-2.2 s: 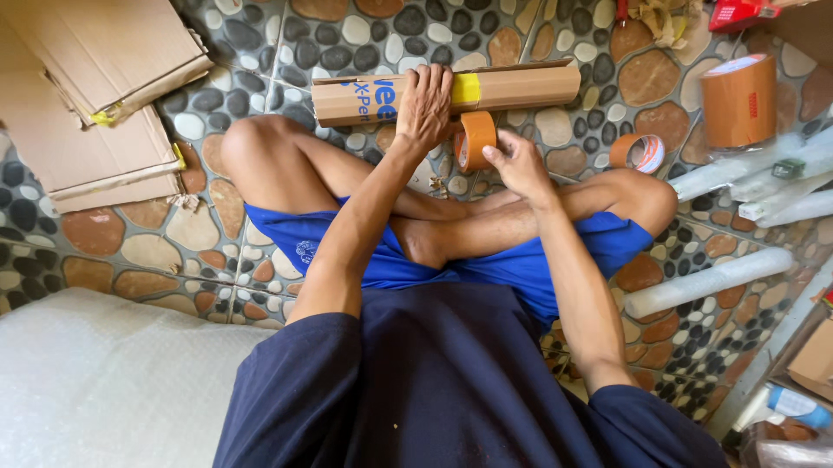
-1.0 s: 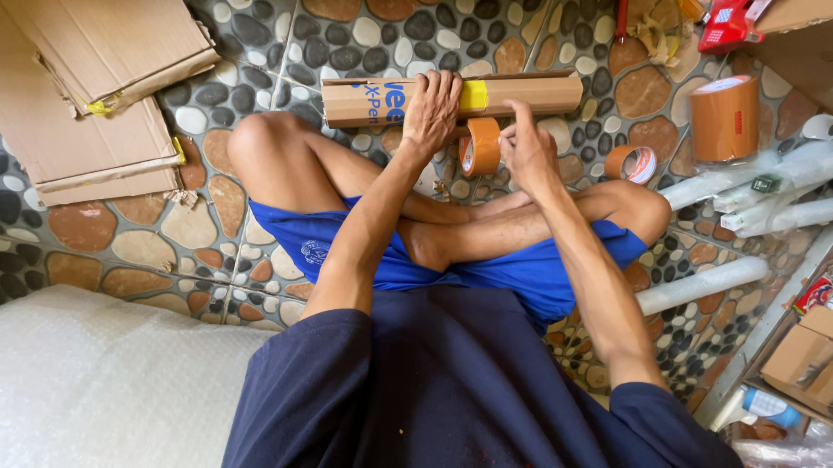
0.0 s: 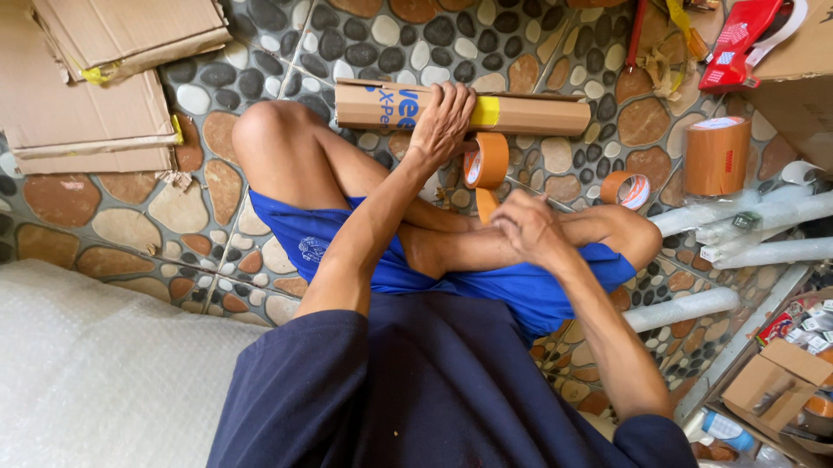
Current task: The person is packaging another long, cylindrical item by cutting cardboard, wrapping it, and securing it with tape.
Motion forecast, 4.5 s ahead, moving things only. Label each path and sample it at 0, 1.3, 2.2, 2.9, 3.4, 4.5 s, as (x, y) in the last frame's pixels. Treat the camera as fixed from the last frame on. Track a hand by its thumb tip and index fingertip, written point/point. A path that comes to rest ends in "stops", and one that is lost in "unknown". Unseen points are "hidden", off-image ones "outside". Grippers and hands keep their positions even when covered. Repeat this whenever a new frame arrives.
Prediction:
cardboard tube package with blue lettering: (462, 110) (471, 113) (579, 179) (439, 110) (442, 113) (512, 69)
orange packing tape roll: (485, 160) (490, 156) (552, 199) (436, 163) (570, 153) (602, 162)
left hand: (479, 154)/(468, 91) (502, 156)/(471, 90) (571, 202)/(553, 210) (463, 144)/(457, 94) (453, 121)/(440, 95) outside
right hand: (500, 229)/(497, 231) (491, 127)/(522, 122) (534, 182)/(534, 192) (424, 151)/(427, 147) (537, 159)/(548, 156) (588, 179)/(582, 163)

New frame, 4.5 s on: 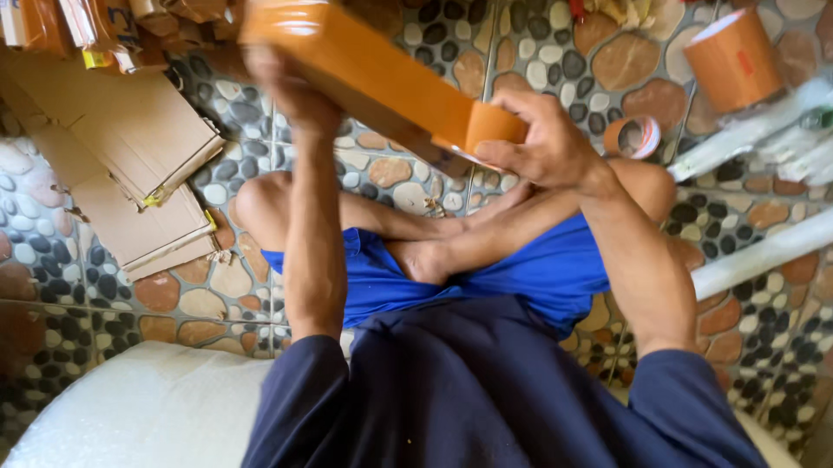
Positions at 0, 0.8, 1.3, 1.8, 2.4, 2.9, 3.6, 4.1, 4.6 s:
cardboard tube package with blue lettering: (364, 91) (335, 111) (436, 83) (381, 105) (381, 94) (359, 119) (340, 141) (368, 170) (319, 184)
orange packing tape roll: (496, 134) (453, 149) (513, 135) (392, 150) (403, 149) (465, 156) (475, 153) (524, 177) (522, 171)
left hand: (242, 39)/outside (385, 149)/(400, 100) (436, 122)/(429, 19) (341, 72)/(215, 4) (356, 78)/(299, 26) unknown
right hand: (480, 156)/(487, 140) (428, 157)/(464, 167) (513, 119)/(542, 130) (365, 116)/(418, 139) (383, 116)/(435, 143) (440, 179)/(464, 169) (440, 170)/(470, 161) (491, 169)/(498, 149) (581, 42)/(587, 40)

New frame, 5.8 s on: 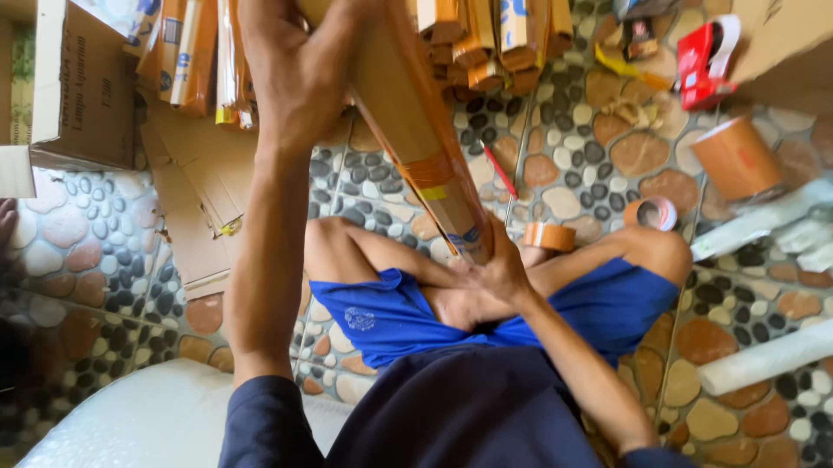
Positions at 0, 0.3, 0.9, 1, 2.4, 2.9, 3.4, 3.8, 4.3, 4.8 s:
cardboard tube package with blue lettering: (410, 137) (489, 57) (511, 27) stops
orange packing tape roll: (549, 237) (549, 237) (549, 237) (541, 237) (602, 151) stops
red utility knife: (497, 166) (497, 166) (497, 166) (497, 166) (553, 130) (560, 129) stops
cardboard sheet with yellow tape and green sticker: (215, 175) (215, 175) (215, 175) (215, 175) (132, 250) (398, 193) (455, 191) (454, 186) (439, 186) (450, 185)
left hand: outside (357, 150)/(334, 136) (364, 190)/(352, 173) (348, 171)/(334, 162) (82, 239)/(91, 210) (281, 194)/(303, 194) (417, 215)/(417, 212) (431, 201)/(418, 179) (449, 201)/(453, 177) (407, 168)/(409, 159)
right hand: (455, 271)/(484, 215) (485, 208)/(536, 163) (511, 120)/(532, 100) (515, 213)/(538, 192) (520, 161)/(532, 134) (497, 211)/(499, 210) (503, 231)/(498, 224) (488, 228)/(495, 205) (496, 222)/(491, 184) (506, 221)/(523, 196)

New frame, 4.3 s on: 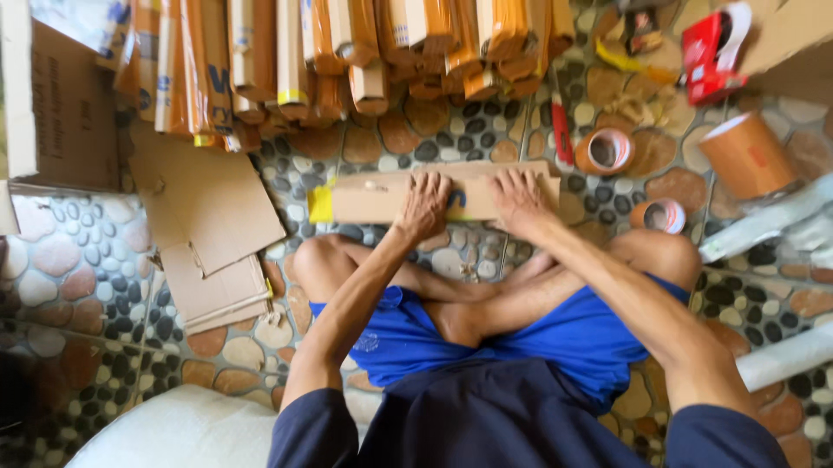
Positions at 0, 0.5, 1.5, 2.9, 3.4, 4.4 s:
cardboard sheet with yellow tape and green sticker: (436, 195) (447, 200) (445, 194) (433, 269) (419, 253) (425, 257)
left hand: (447, 211)/(450, 187) (401, 185)/(403, 175) (423, 235)/(411, 223) (470, 259)/(443, 244) (454, 218)/(435, 230) (388, 222)/(369, 244)
right hand: (497, 230)/(490, 193) (507, 231)/(524, 206) (492, 231)/(495, 223) (483, 267)/(499, 241) (474, 232)/(508, 229) (474, 226)/(504, 238)

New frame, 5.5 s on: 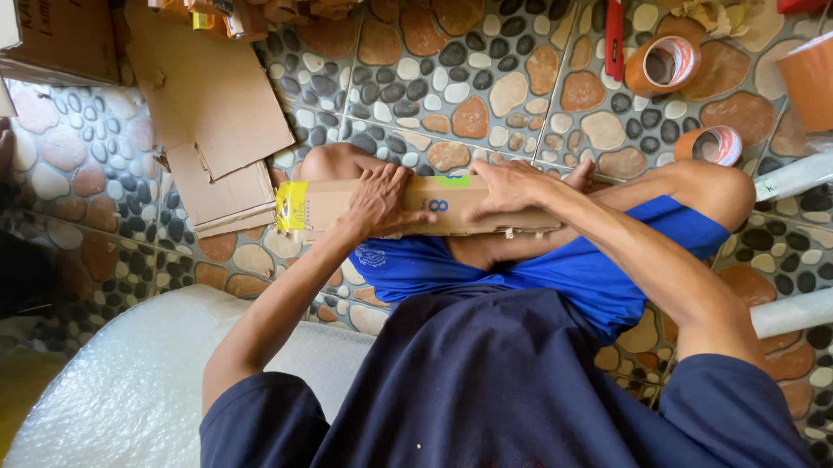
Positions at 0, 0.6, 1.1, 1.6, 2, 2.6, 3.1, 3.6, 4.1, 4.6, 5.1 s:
cardboard sheet with yellow tape and green sticker: (416, 207) (421, 213) (425, 201) (424, 206) (426, 201) (423, 209) (426, 188) (464, 140) (480, 132) (476, 125) (474, 120)
white bubble-wrapped tube: (794, 316) (794, 316) (794, 316) (794, 316) (794, 316) (794, 316) (794, 316) (794, 316) (794, 316) (794, 316) outside
left hand: (436, 228)/(410, 183) (449, 206)/(421, 195) (450, 166)/(430, 185) (447, 209)/(442, 173) (459, 206)/(444, 170) (390, 182)/(382, 171) (406, 145)/(396, 138) (448, 192)/(468, 149) (473, 179)/(468, 160) (473, 170)/(465, 160) (482, 169)/(469, 156)
right hand: (464, 229)/(473, 188) (453, 193)/(477, 192) (460, 162)/(481, 181) (489, 162)/(516, 181) (492, 219)/(514, 177) (517, 179)/(519, 175) (528, 164)/(529, 155) (511, 106)/(506, 102) (512, 158)/(516, 157) outside outside

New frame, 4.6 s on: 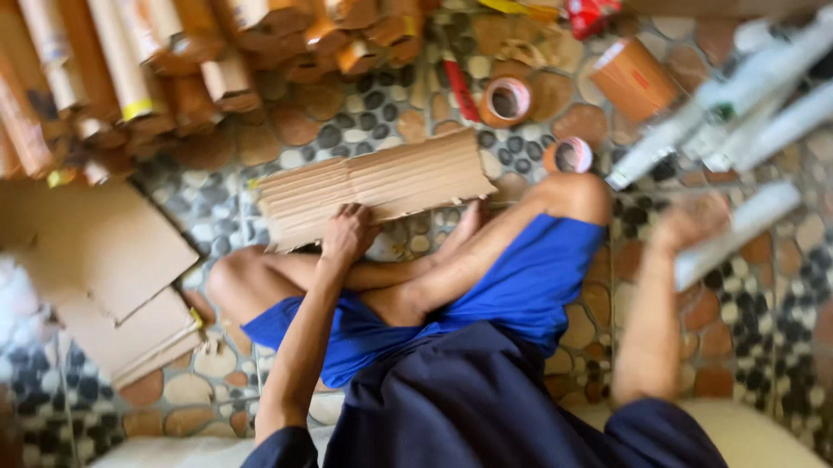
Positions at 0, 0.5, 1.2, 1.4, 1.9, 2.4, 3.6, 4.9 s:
orange packing tape roll: (504, 101) (504, 101) (504, 101) (504, 101) (504, 101) (504, 101) (504, 101) (396, 203)
cardboard sheet with yellow tape and green sticker: (374, 190) (370, 187) (366, 188) (369, 186) (374, 180) (371, 170) (357, 163) (359, 175)
white bubble-wrapped tube: (731, 235) (711, 229) (363, 199) (372, 198) (374, 186) hidden hidden hidden
left hand: (385, 230)/(374, 223) (391, 228)/(376, 219) (398, 228)/(387, 222) (398, 227)/(384, 221) (389, 198)/(370, 186) (385, 199)/(366, 172) (392, 193)/(374, 148) (394, 202)/(363, 161)
right hand: (721, 187)/(738, 182) (697, 225)/(740, 244) (401, 204)/(394, 176) (386, 209)/(381, 184) (377, 189)/(383, 184) (370, 160)/(375, 162) (359, 127)/(374, 144) (395, 218)/(398, 213)

